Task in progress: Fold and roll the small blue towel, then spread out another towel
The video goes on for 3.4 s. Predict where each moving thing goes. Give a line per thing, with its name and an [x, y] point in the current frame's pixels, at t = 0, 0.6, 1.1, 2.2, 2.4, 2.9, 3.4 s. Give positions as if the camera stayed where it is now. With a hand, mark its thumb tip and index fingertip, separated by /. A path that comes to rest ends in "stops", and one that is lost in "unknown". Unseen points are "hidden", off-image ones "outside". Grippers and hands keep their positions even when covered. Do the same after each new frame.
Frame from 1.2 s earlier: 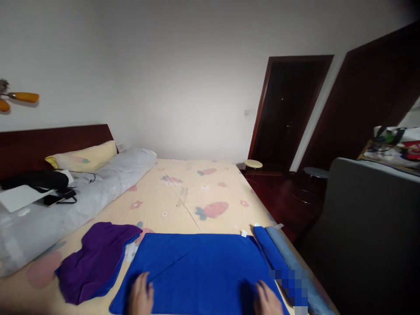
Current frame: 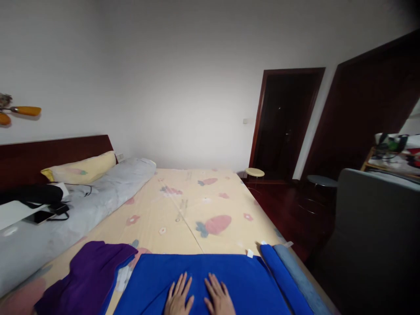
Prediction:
left hand: [191, 298]/[192, 278] [140, 269]/[140, 264] unknown
right hand: [207, 298]/[205, 279] [252, 291]/[253, 276] [249, 276]/[251, 264] [221, 271]/[221, 258] [202, 284]/[198, 270] [209, 306]/[206, 288] unknown

